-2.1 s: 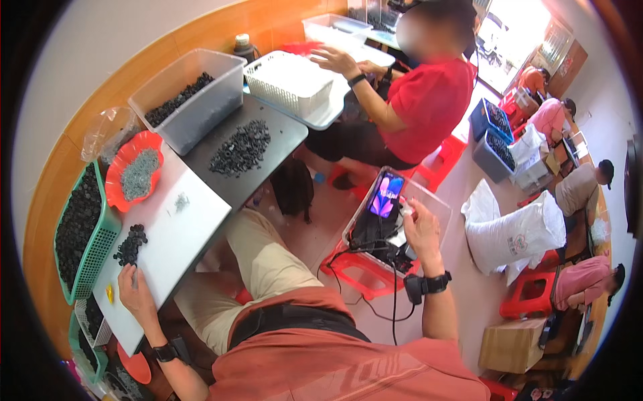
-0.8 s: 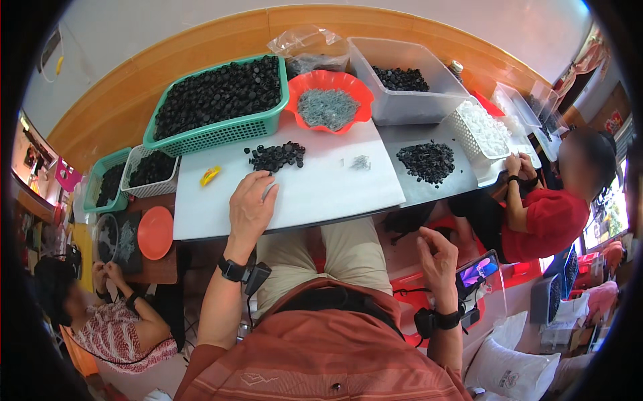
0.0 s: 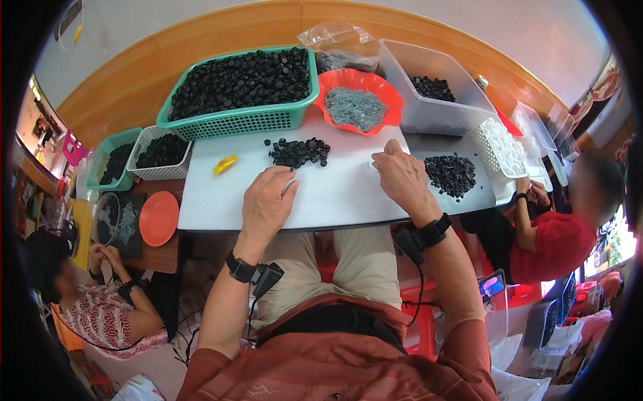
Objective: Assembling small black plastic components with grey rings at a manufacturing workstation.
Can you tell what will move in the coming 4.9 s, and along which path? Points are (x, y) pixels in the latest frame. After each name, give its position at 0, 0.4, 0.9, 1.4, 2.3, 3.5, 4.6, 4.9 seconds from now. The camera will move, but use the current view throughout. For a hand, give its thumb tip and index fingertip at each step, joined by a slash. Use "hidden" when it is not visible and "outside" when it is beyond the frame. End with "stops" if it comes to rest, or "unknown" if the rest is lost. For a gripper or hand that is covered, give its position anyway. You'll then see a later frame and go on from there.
small black plastic insert: hidden hidden hidden hidden hidden (330, 178) (350, 188) (350, 189)
right hand: (382, 166)/(380, 164) (378, 168)/(377, 167) (372, 167)/(370, 167) (368, 169)/(363, 164) (359, 189)/(361, 184) (362, 190)/(362, 183) (358, 196)/(357, 190) (359, 196)/(358, 190)

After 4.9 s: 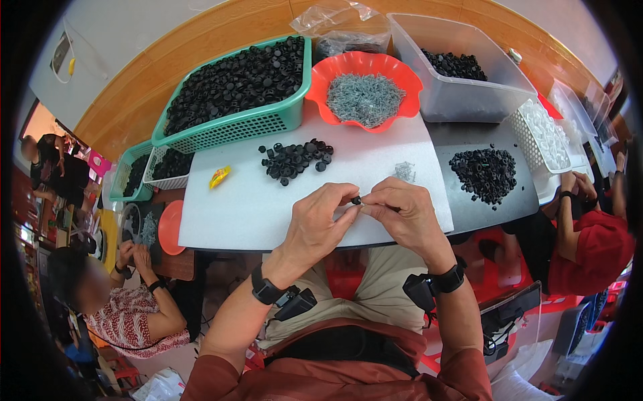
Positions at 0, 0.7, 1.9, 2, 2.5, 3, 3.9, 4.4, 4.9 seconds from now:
small black plastic insert: (357, 200) (356, 200) (355, 196) (356, 195) (360, 201) (365, 197) (373, 189) (378, 184) (376, 182)
small grey metal spring: (362, 205) (361, 204) hidden hidden hidden hidden hidden (371, 183) (370, 182)
left hand: (353, 208)/(354, 190) (354, 208)/(353, 190) (354, 208)/(351, 189) (354, 207)/(351, 187) (357, 206)/(356, 184) (357, 197)/(362, 187) (361, 190)/(364, 182) (322, 175)/(318, 157) (326, 184)/(324, 171)
right hand: (369, 209)/(366, 202) (370, 209)/(366, 203) (370, 213)/(356, 197) (366, 213)/(356, 196) (363, 212)/(356, 192) (367, 207)/(370, 193) (374, 197)/(374, 185) (379, 190)/(382, 181) (377, 191)/(380, 180)

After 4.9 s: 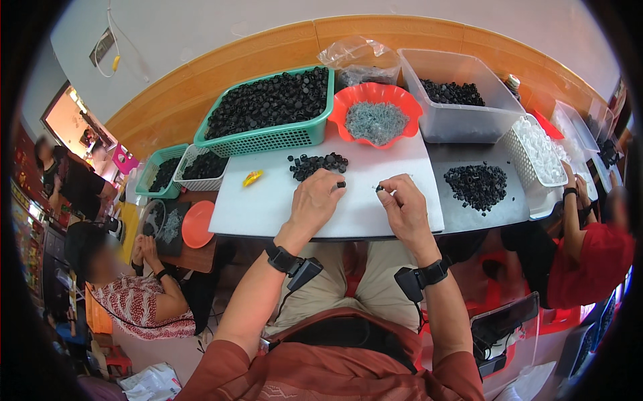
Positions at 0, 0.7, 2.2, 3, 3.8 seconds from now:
small black plastic insert: (380, 187) (376, 188) (376, 194) (359, 198) (363, 200)
round black plastic cap: (341, 184) (338, 192) (350, 192) (353, 196) (358, 198)
left hand: (340, 190)/(339, 179) (340, 197)/(340, 189) (342, 193)/(349, 183) (345, 198)/(353, 187) (350, 199)/(357, 193)
right hand: (380, 195)/(383, 186) (378, 194)/(380, 186) (376, 201)/(379, 190) (360, 204)/(362, 192) (361, 205)/(365, 195)

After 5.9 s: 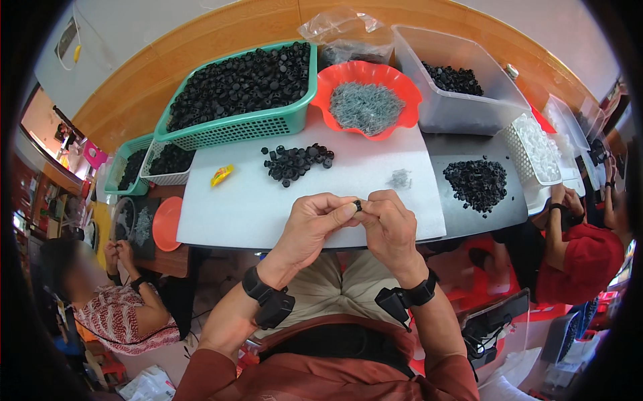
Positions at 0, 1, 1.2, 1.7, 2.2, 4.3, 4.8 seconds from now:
small black plastic insert: (359, 206) (364, 207) (367, 205) (375, 199) hidden hidden hidden
round black plastic cap: (357, 205) (361, 206) (364, 204) (372, 198) hidden hidden hidden
left hand: (349, 207)/(357, 205) (350, 202)/(355, 199) (355, 202)/(358, 199) (365, 202)/(369, 194) (365, 196)/(366, 191) (286, 188)/(286, 176) (295, 191)/(289, 181)
right hand: (361, 211)/(364, 205) (355, 213)/(360, 196) (360, 211)/(362, 196) (371, 206)/(371, 191) (364, 214)/(371, 186) (356, 211)/(357, 198) (373, 211)/(375, 199)

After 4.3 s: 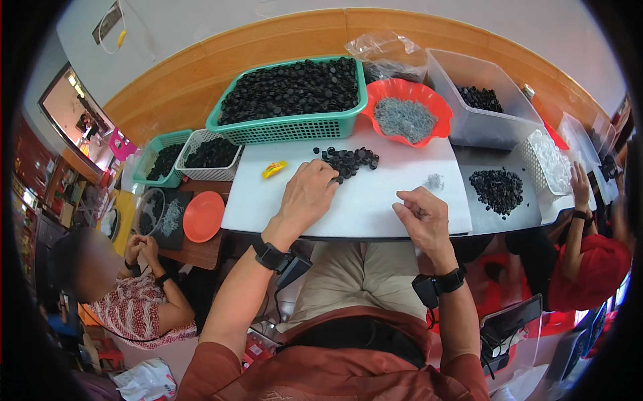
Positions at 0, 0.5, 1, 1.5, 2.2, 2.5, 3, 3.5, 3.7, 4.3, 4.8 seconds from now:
small black plastic insert: hidden (341, 182) (374, 194) (378, 199) (387, 208) (389, 210) (388, 212) (394, 207) (394, 207) (398, 209) (401, 205)
left hand: (334, 186)/(334, 175) (342, 189)/(337, 179) (375, 200)/(373, 190) (379, 206)/(380, 194) (388, 216)/(386, 204) (390, 217)/(388, 205) (386, 219)/(388, 209) (390, 215)/(391, 206) (390, 211)/(393, 204) (392, 204)/(397, 198) (391, 201)/(397, 195)
right hand: (397, 208)/(398, 196) (412, 208)/(414, 197) (444, 191)/(446, 184) (447, 185)/(448, 184) (402, 209)/(400, 208) (399, 210)/(398, 208) (396, 214)/(394, 211) (398, 221)/(397, 206) (394, 221)/(397, 205) (396, 216)/(399, 202) (397, 212)/(404, 198)

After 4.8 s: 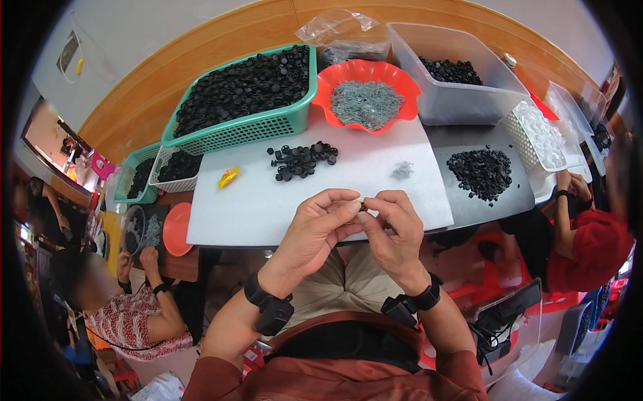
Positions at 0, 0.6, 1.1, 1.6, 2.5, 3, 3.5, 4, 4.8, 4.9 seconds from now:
small black plastic insert: (363, 208) (366, 206) (368, 203) (368, 205) (373, 204) (372, 204) (366, 205) (347, 208) (338, 210) (339, 210)
small grey metal spring: hidden hidden (362, 199) (361, 202) (365, 200) (365, 202) (360, 203) (341, 206) hidden hidden
round black plastic cap: hidden hidden hidden hidden (290, 183) (313, 195) (324, 200) (325, 202) (331, 208) (332, 208)
left hand: (350, 204)/(358, 196) (352, 205)/(358, 197) (282, 182)/(278, 171) (273, 186)/(281, 173) (292, 191)/(288, 179) (317, 205)/(316, 189) (315, 202)/(324, 191) (314, 202)/(325, 193) (321, 208)/(330, 197) (321, 209)/(330, 199)
right hand: (361, 215)/(365, 200) (362, 210)/(368, 198) (365, 210)/(371, 199) (365, 213)/(370, 202) (371, 211)/(374, 202) (371, 211)/(373, 202) (364, 212)/(368, 203) (345, 215)/(351, 202) (338, 216)/(340, 203) (339, 218)/(340, 204)

